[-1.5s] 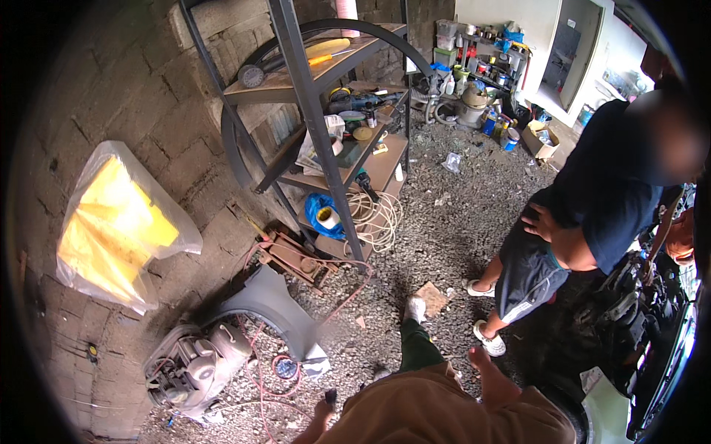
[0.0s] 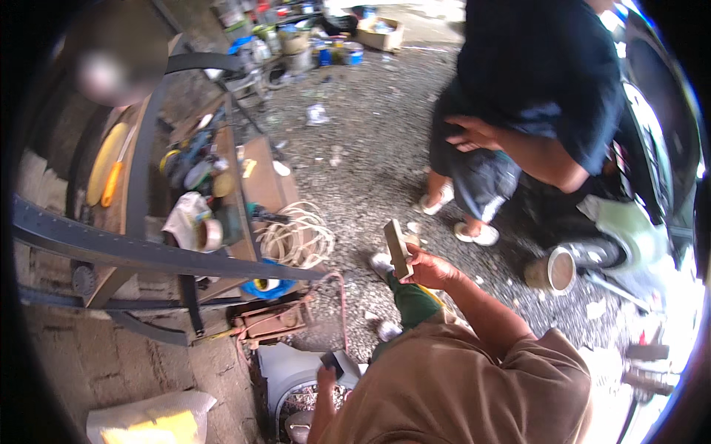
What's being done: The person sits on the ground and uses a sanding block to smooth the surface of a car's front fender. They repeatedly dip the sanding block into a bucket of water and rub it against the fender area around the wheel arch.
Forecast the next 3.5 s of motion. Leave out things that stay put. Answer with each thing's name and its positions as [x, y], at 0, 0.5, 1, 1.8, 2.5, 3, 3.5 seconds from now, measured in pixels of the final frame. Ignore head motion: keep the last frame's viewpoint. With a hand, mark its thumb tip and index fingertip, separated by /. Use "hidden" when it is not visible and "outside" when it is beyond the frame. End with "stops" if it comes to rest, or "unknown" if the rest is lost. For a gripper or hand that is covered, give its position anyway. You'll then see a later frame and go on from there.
rectangular sanding block: [398, 249] [492, 302] [572, 308] [603, 285] [553, 278] [538, 279] [540, 283]
dark gray sandpaper sheet: [331, 364] [454, 301] [564, 308] [603, 281] [554, 275] [539, 278] [541, 282]
left hand: [336, 368]/[329, 367] [451, 303]/[453, 299] [559, 313]/[565, 307] [604, 277]/[606, 269] [644, 218]/[650, 214] unknown
right hand: [411, 261]/[393, 246] [487, 318]/[492, 309] [567, 320]/[572, 316] [604, 289]/[599, 289] [554, 276]/[549, 279] [541, 269]/[541, 272] [541, 275]/[542, 279]

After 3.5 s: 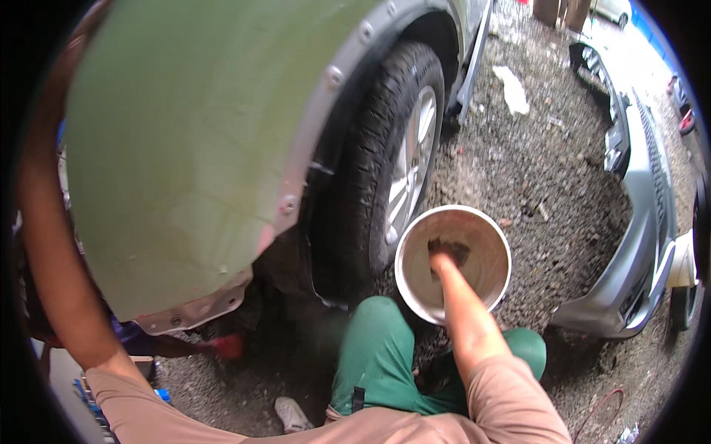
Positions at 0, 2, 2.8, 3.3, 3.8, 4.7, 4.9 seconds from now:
rectangular sanding block: [449, 252] [424, 203] [315, 88] [358, 42] [398, 37] [350, 66] [315, 102]
dark gray sandpaper sheet: [447, 249] [416, 190] [299, 70] [348, 27] [388, 28] [336, 50] [302, 88]
right hand: [434, 251]/[440, 243] [424, 181]/[420, 181] [318, 52]/[326, 68] [372, 12]/[373, 28] [405, 17]/[405, 27] [359, 31]/[377, 46] [324, 61]/[354, 65]

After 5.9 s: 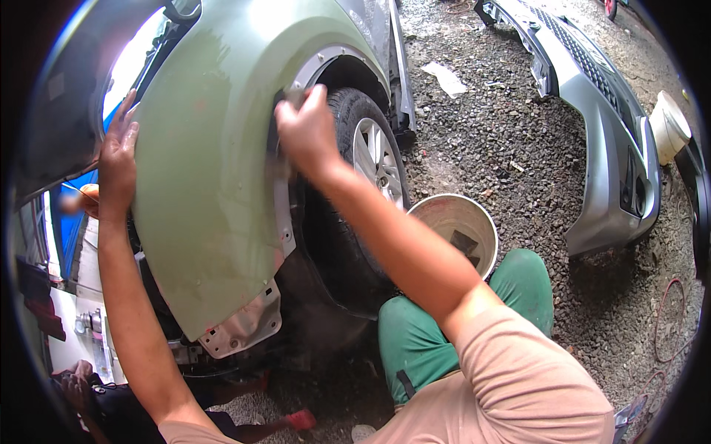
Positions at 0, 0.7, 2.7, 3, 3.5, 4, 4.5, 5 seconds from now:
rectangular sanding block: [288, 133] [295, 99] [282, 135] [310, 87] [278, 155] [278, 152] [297, 90] [304, 70]
dark gray sandpaper sheet: [276, 127] [285, 94] [270, 130] [300, 82] [267, 149] [267, 145] [288, 86] [296, 66]
left hand: [129, 123]/[132, 93] [132, 120]/[136, 90] [128, 129]/[131, 98] [138, 111]/[143, 80] [126, 132]/[130, 101] [127, 134]/[131, 103] [130, 120]/[135, 89] [131, 126]/[134, 94]
right hand: [283, 106]/[304, 98] [292, 72]/[315, 68] [279, 106]/[299, 97] [306, 65]/[317, 64] [276, 124]/[296, 119] [275, 119]/[295, 111] [298, 63]/[309, 63] [305, 49]/[311, 56]

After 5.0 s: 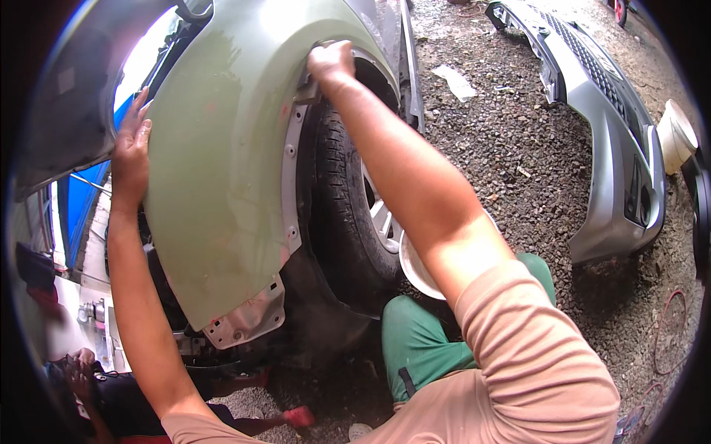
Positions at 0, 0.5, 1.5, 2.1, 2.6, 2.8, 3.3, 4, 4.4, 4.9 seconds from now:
rectangular sanding block: [314, 73] [439, 224] [436, 204] [434, 207] [435, 205] [439, 205] [446, 240] [434, 253] [432, 235] [435, 236]
dark gray sandpaper sheet: [307, 69] [433, 223] [430, 205] [427, 204] [429, 203] [432, 203] [442, 243] [440, 264] [428, 235] [427, 239]
left hand: [144, 122]/[147, 91] [156, 121]/[154, 89] [312, 112]/[301, 69] [298, 182]/[279, 125] [299, 135]/[287, 87] [320, 96]/[304, 55] [440, 256]/[434, 249] [414, 248]/[430, 239] [422, 237]/[441, 228] [430, 239]/[445, 240]
right hand: [315, 53]/[321, 60] [436, 203]/[447, 199] [435, 182]/[440, 179] [430, 186]/[435, 181] [431, 184]/[438, 178] [436, 185]/[442, 179] [437, 235]/[438, 229] [419, 246]/[426, 246] [427, 240]/[435, 228] [435, 249]/[446, 228]

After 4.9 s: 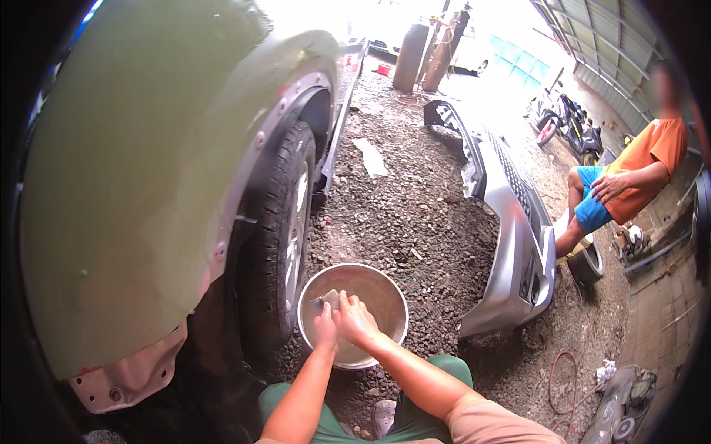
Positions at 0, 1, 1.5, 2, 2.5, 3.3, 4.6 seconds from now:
rectangular sanding block: [331, 301] [349, 295] [334, 307] [333, 304] [338, 303] [356, 301] [354, 348]
left hand: [324, 304]/[337, 307] [327, 303]/[327, 305] [320, 316]/[321, 305] [331, 303]/[332, 314] [331, 310]/[327, 308] [324, 307]/[327, 303] [332, 322]/[334, 320]
right hand: [334, 314]/[346, 294] [348, 296]/[350, 298] [334, 312]/[339, 304] [334, 315]/[335, 301] [347, 317]/[347, 297] [354, 313]/[356, 313] [329, 103]/[320, 53]

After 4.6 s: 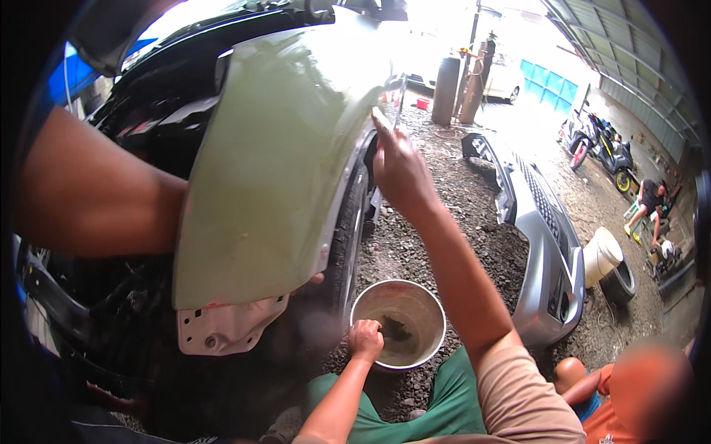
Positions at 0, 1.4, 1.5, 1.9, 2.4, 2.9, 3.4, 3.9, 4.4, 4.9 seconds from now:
left hand: [377, 331]/[379, 329] [370, 325]/[368, 322] [369, 324]/[366, 321] [372, 319]/[372, 312] [369, 315]/[370, 307] [368, 315]/[371, 311] [372, 330]/[371, 328] [378, 327]/[376, 325] [378, 326]/[376, 326] [364, 320]/[365, 323]
right hand: [386, 150]/[378, 113] [378, 323]/[378, 318] [378, 324]/[379, 318] [376, 321]/[376, 312] [376, 318]/[374, 307] [378, 320]/[375, 306] [374, 261]/[383, 224] [313, 21]/[309, 36] [248, 80]/[284, 46] [390, 317]/[382, 298]

